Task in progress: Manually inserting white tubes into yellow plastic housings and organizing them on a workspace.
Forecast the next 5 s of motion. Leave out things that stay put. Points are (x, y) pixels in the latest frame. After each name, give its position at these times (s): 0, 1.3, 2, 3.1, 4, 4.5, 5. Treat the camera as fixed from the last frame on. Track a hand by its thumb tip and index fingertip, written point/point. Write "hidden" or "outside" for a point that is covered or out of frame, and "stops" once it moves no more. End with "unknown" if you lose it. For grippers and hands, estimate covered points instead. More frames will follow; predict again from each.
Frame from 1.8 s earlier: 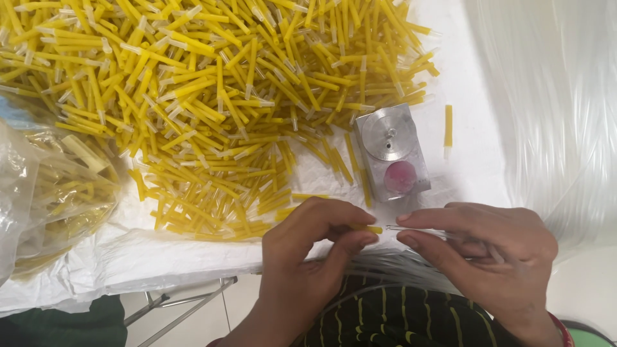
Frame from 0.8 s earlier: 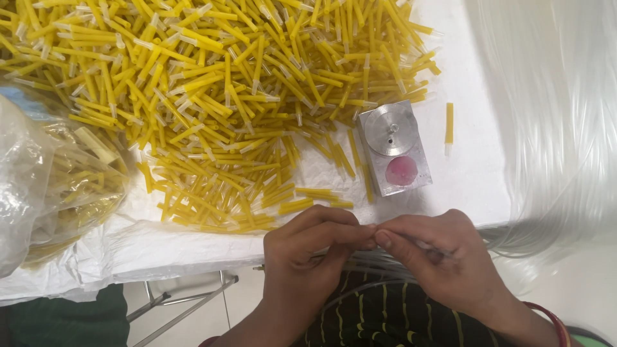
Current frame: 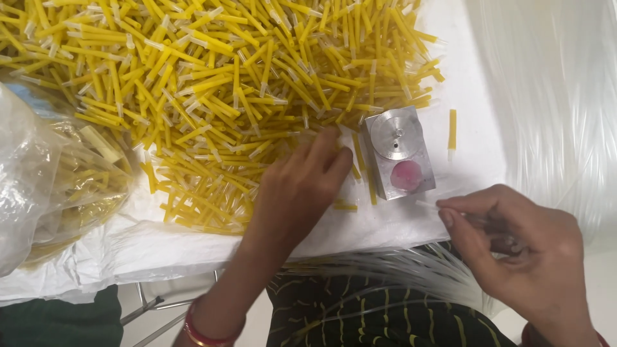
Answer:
yellow plastic housing: hidden hidden hidden hidden (350, 175) (364, 188) (380, 204)
small bunch of clear tubes: (458, 214) (432, 236) (436, 258) (441, 226) (465, 207) (477, 197) (445, 217)
left hand: (327, 167)/(337, 151) (363, 231)/(372, 220) (409, 270)/(411, 249) (386, 221)/(386, 207) (377, 289)/(372, 239) (347, 189)/(355, 174) (373, 208)/(374, 193)
right hand: (451, 220)/(448, 208) (396, 231)/(391, 215) (423, 265)/(405, 221) (425, 222)/(421, 206) (443, 234)/(417, 218) (465, 201)/(469, 191) (425, 213)/(425, 194)

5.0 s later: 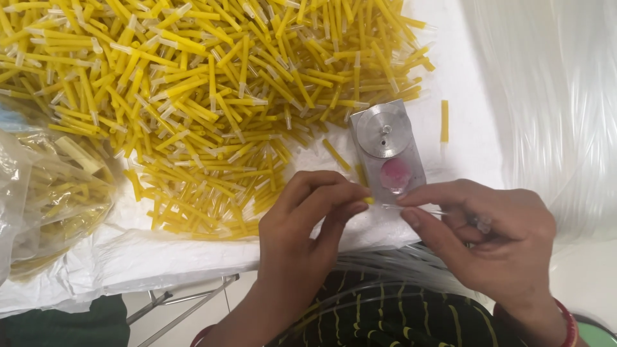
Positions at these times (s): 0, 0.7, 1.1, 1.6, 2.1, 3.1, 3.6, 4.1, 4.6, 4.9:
yellow plastic housing: (366, 200) (375, 218) hidden hidden hidden hidden hidden hidden hidden hidden
yellow plastic housing: hidden (319, 173) (319, 173) (323, 171) (341, 178) (345, 205) (366, 217) hidden hidden hidden
small bunch of clear tubes: (434, 212) (430, 226) (439, 213) (449, 196) (450, 195) (428, 206) (422, 222) (406, 232) (416, 213) (423, 202)
left hand: (359, 205)/(359, 190) (354, 224)/(366, 214) (317, 315)/(317, 307) (303, 190)/(311, 168) (321, 204)/(332, 189) (337, 214)/(343, 180) (360, 224)/(364, 206) (342, 227)/(356, 209) (349, 270)/(362, 258) (346, 250)/(373, 218)
right hand: (414, 208)/(413, 189) (390, 220)/(381, 209) (470, 228)/(461, 231) (439, 207)/(441, 188) (436, 190)/(440, 181) (411, 211)/(408, 193) (397, 220)/(401, 203) (375, 222)/(372, 203) (435, 219)/(413, 212) (415, 247)/(410, 226)

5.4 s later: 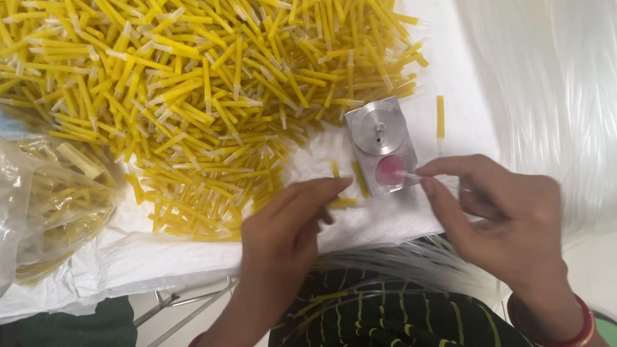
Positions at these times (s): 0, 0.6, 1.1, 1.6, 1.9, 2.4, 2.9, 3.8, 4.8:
yellow plastic housing: (335, 170) (363, 219) (360, 225) hidden hidden hidden hidden hidden hidden
yellow plastic housing: (343, 201) (343, 201) (343, 201) (343, 201) (343, 201) (342, 203) (356, 220) hidden hidden
small bunch of clear tubes: (429, 180) (418, 222) (404, 220) (417, 208) (425, 201) (437, 188) (412, 216) (405, 235) hidden
bundle of yellow-tipped clear tubes: (400, 266) (400, 266) (400, 266) (400, 266) (400, 266) (400, 266) (400, 266) (400, 266) (436, 240)
left hand: (318, 211)/(343, 180) (361, 224)/(359, 211) (345, 229)/(352, 218) (328, 273)/(326, 266) (392, 285)/(404, 256) (322, 217)/(329, 198) (343, 226)/(349, 211) (350, 241)/(358, 232) unknown
right hand: (428, 181)/(431, 167) (395, 218)/(399, 197) (381, 226)/(381, 215) (414, 231)/(397, 197) (394, 269)/(389, 185) (448, 195)/(460, 181) (402, 219)/(403, 198) (377, 235)/(368, 227) (452, 292)/(473, 219)

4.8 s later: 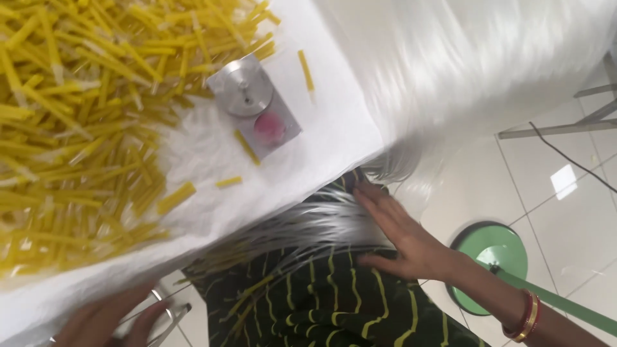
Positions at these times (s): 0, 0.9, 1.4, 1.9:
bundle of yellow-tipped clear tubes: (323, 224) (340, 207) hidden hidden
right hand: (360, 263)/(356, 191) (389, 213)/(381, 188) unknown

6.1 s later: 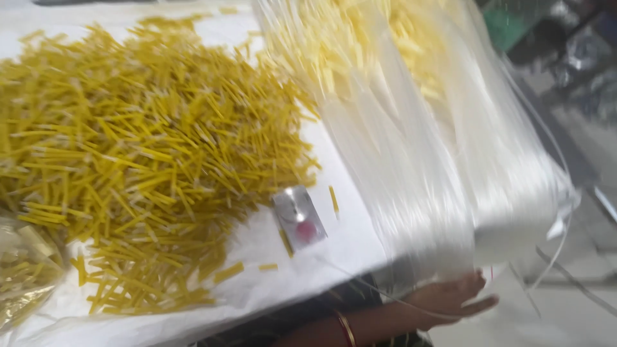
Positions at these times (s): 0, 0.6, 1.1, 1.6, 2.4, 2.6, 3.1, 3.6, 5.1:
large bundle of clear tubes: hidden hidden (557, 344) (314, 279) (274, 333) (275, 316) (264, 296) (242, 313) (280, 330)
left hand: (454, 313)/(490, 288) (582, 264)/(601, 255) (512, 298)/(522, 274) (378, 296)/(377, 272) outside outside/(302, 322) (317, 315)/(301, 279) (293, 321)/(286, 317) outside/(333, 339)

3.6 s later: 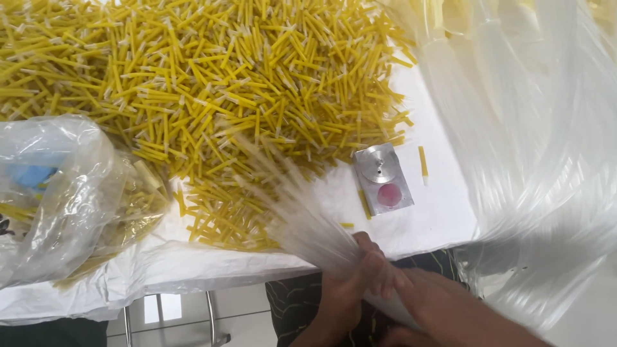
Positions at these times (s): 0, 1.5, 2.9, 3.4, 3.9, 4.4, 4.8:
large bundle of clear tubes: (333, 249) (374, 264) (376, 267) (447, 328) (443, 326) (335, 240) (352, 251)
left hand: (383, 265)/(374, 261) (430, 301)/(422, 289) (395, 275)/(396, 248) (419, 298)/(418, 281) (450, 308)/(414, 292) (373, 235)/(365, 251) (380, 223)/(366, 232)
right hand: (396, 332)/(379, 263) (386, 216)/(368, 216) (399, 249)/(401, 239) (374, 291)/(322, 250) (352, 215)/(302, 159) (374, 303)/(342, 217) (385, 295)/(390, 252)

